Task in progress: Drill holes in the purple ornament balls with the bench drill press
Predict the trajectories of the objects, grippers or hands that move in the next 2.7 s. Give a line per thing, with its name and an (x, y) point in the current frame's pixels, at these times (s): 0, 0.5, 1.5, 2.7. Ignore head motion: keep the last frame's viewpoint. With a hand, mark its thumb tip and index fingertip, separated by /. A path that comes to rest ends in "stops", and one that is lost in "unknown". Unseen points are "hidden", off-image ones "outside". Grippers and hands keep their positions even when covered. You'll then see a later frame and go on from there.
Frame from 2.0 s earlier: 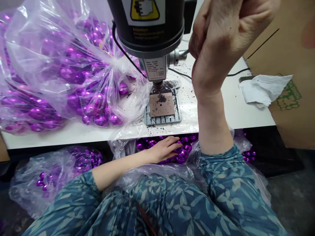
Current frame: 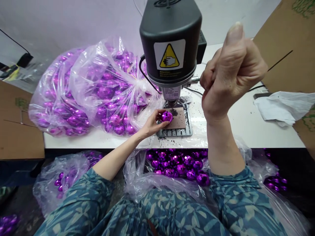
left hand: (169, 122)/(166, 112) (174, 121)/(169, 111) (176, 121)/(171, 111) (186, 165)/(191, 166)
right hand: (234, 34)/(218, 76) (234, 38)/(218, 78) (218, 89)/(210, 109) (235, 3)/(220, 57)

